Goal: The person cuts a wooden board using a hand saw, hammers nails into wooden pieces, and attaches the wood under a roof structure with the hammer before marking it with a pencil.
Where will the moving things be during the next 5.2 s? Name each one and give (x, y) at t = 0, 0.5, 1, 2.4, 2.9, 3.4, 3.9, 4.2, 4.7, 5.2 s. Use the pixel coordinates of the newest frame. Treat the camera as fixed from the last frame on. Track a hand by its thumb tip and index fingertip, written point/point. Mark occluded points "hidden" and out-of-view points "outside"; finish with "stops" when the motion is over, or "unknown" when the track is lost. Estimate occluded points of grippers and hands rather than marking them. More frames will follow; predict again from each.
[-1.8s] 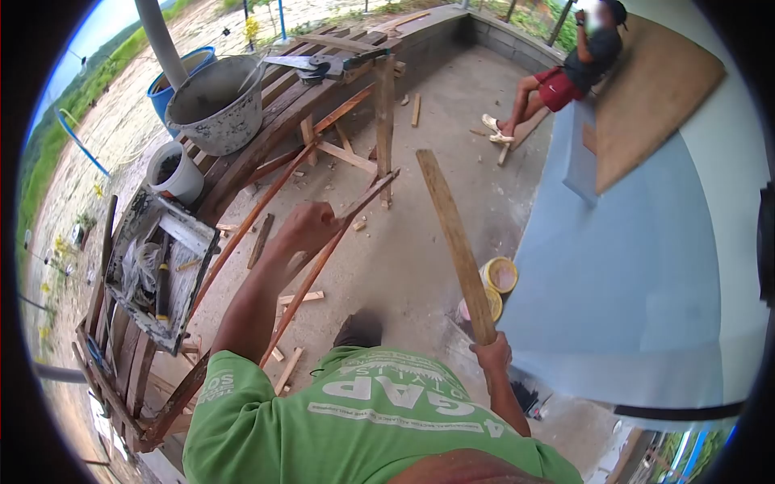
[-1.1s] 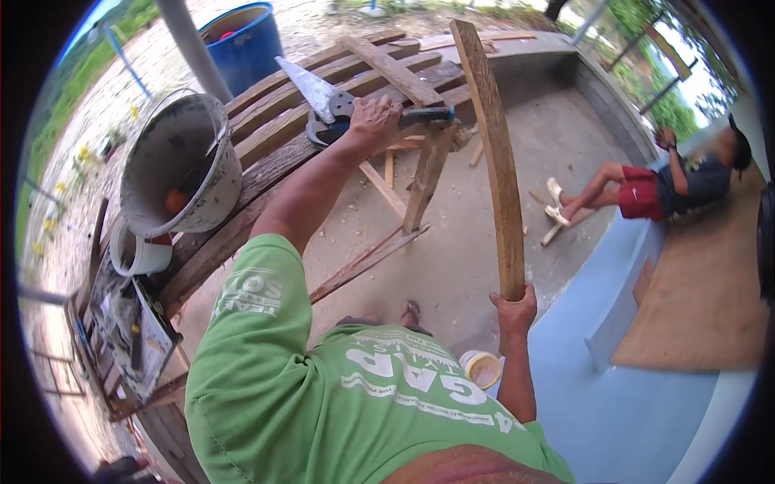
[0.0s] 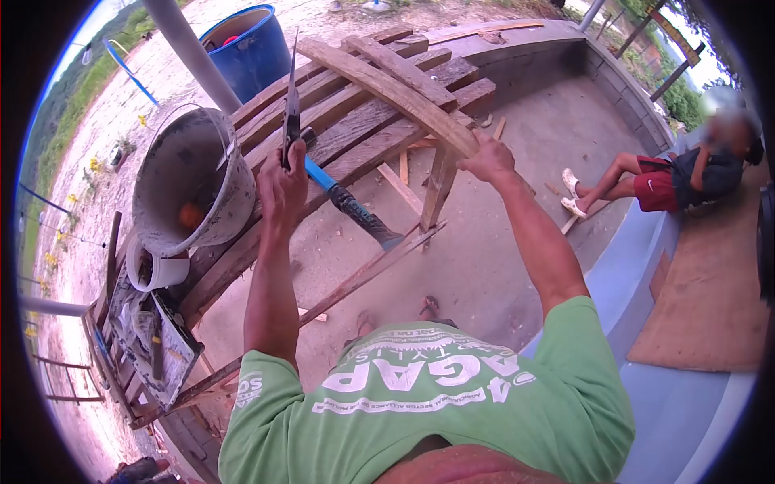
long wooden board: (394, 93) (393, 95) (393, 95) (388, 85) (380, 83) (379, 83) (383, 84) (382, 84) (383, 85) (394, 92)
hand saw with black handle: (292, 106) (293, 175) (305, 159) (374, 194) (363, 218) (400, 170) (424, 154) (374, 212) (369, 222) (367, 217)
claw hammer with blue and black handle: (343, 197) (320, 190) (414, 50) (419, 71) stops
left hand: (301, 143)/(293, 160) (287, 285)/(280, 266) (289, 257)/(288, 255) (335, 235)/(339, 215) (321, 262)/(326, 239) (367, 209)/(368, 194) (396, 190)/(396, 173) (339, 249)/(342, 226) (335, 256)/(337, 236) (330, 257)/(335, 233)
right hand: (462, 166)/(479, 134) (340, 216)/(349, 196) (431, 78)/(444, 67) (469, 145)/(471, 138) (458, 145)/(476, 140) (462, 153)/(477, 140) stops

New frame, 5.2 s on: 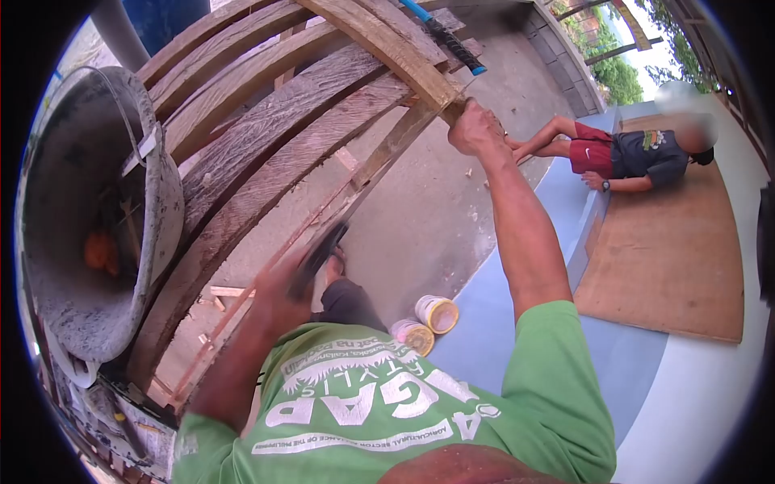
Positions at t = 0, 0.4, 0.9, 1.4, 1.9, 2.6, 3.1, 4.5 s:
long wooden board: (378, 39) (378, 40) (371, 33) (364, 27) (363, 27) (376, 37) (390, 48) (367, 36)
hand saw with black handle: (349, 212) (346, 216) (341, 216) (338, 220) (332, 221) (430, 120) (437, 114) (340, 214)
left hand: (312, 275)/(317, 244) (305, 284)/(306, 251) (299, 287)/(299, 257) (304, 280)/(304, 253) (292, 277)/(298, 249) (370, 179)/(385, 149) (377, 172)/(390, 145) (289, 289)/(292, 256)

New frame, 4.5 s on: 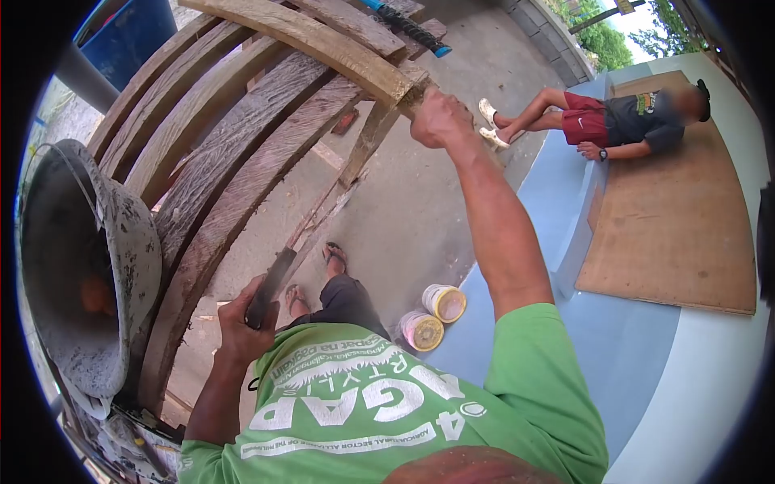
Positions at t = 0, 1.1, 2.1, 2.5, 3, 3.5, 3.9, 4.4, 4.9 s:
long wooden board: (311, 39) (315, 34) (321, 28) (311, 48) (306, 54) (311, 47) (314, 23) (337, 28) (341, 29)
hand saw with black handle: (309, 227) (305, 227) (304, 224) (309, 226) (308, 228) (306, 228) (326, 196) (321, 195) (315, 202)
left hand: (268, 308)/(266, 276) (274, 290)/(272, 261) (279, 288)/(273, 259) (275, 291)/(272, 265) (275, 288)/(276, 262) (277, 286)/(279, 256) (295, 259)/(294, 232) (288, 275)/(288, 254) (283, 287)/(280, 260)

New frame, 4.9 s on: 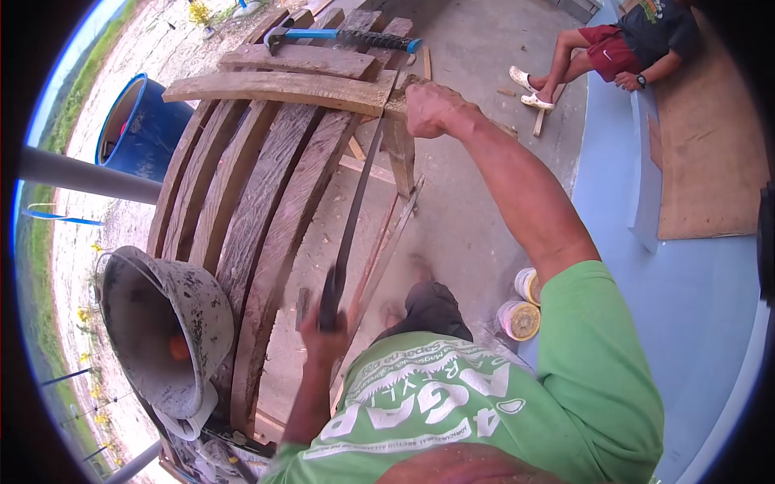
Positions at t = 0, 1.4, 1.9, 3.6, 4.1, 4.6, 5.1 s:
long wooden board: (285, 87) (275, 87) (274, 88) (250, 121) stops
hand saw with black handle: (349, 230) (360, 186) (360, 196) (382, 286) (381, 324) (202, 249) (230, 269)
short wooden offcut: hidden hidden hidden (480, 286) (327, 297) (283, 435) (283, 435)
left hand: (339, 312)/(330, 289) (347, 260)/(341, 239) (348, 268)/(341, 249) (363, 325)/(364, 302) (396, 385)/(371, 367) (264, 285)/(232, 274) (312, 425)/(308, 424)
right hand: (425, 119)/(420, 110) (419, 117)/(418, 112) (419, 115)/(419, 109) (467, 237)/(478, 242) (347, 293)/(341, 284) (392, 271)/(389, 258) (392, 222)/(399, 224)

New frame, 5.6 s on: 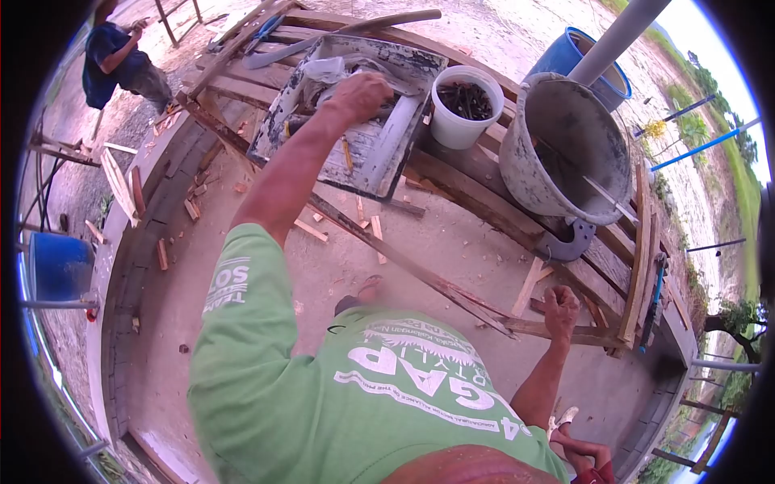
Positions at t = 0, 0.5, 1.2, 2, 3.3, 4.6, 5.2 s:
long wooden board: (641, 252) (641, 252) (646, 258) (647, 287) (336, 333) (190, 41) (186, 38)
left hand: (381, 93)/(387, 97) (382, 94)/(385, 96) (474, 291)/(479, 289) (585, 340)/(582, 335) (247, 333)/(254, 314) (178, 92)/(178, 86) (175, 85)/(178, 79)
right hand: (550, 290)/(549, 293) (532, 317)/(533, 318) (612, 322)/(641, 302) (603, 349)/(614, 333) (361, 442)/(386, 365) (241, 34)/(256, 27) (243, 39)/(256, 19)

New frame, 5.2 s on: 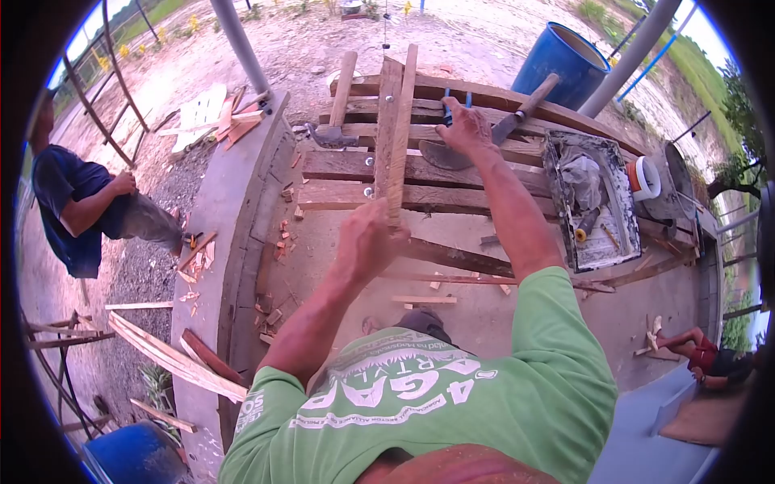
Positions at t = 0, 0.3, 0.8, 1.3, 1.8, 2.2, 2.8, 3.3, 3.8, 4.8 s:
long wooden board: (401, 131) (347, 172) (436, 86) (408, 122) (401, 106) (385, 100) (371, 108) (357, 122) stops
claw hammer with wooden handle: (339, 103) (339, 103) (339, 103) (341, 101) (344, 108) (287, 107) (283, 213) (283, 186) (296, 203) (368, 135)
small metal nail: hidden hidden hidden hidden hidden hidden hidden (453, 166) (418, 163) (410, 169)
left hand: (400, 221)/(389, 209) (286, 262)/(286, 226) (358, 92)/(352, 81) (337, 114)/(340, 108) (326, 112)/(351, 108) (300, 119)/(299, 103) (290, 203)/(286, 202) (284, 176)/(289, 178) (300, 204)/(297, 209) (342, 146)/(357, 126)
right hand: (439, 128)/(447, 98) (401, 117)/(394, 100) (390, 22)/(390, 12) (392, 98)/(413, 98) (413, 146)/(444, 144) (409, 146)/(439, 144) (396, 148)/(423, 146) (453, 169)/(448, 163) (417, 172)/(421, 169) (407, 173)/(410, 169)

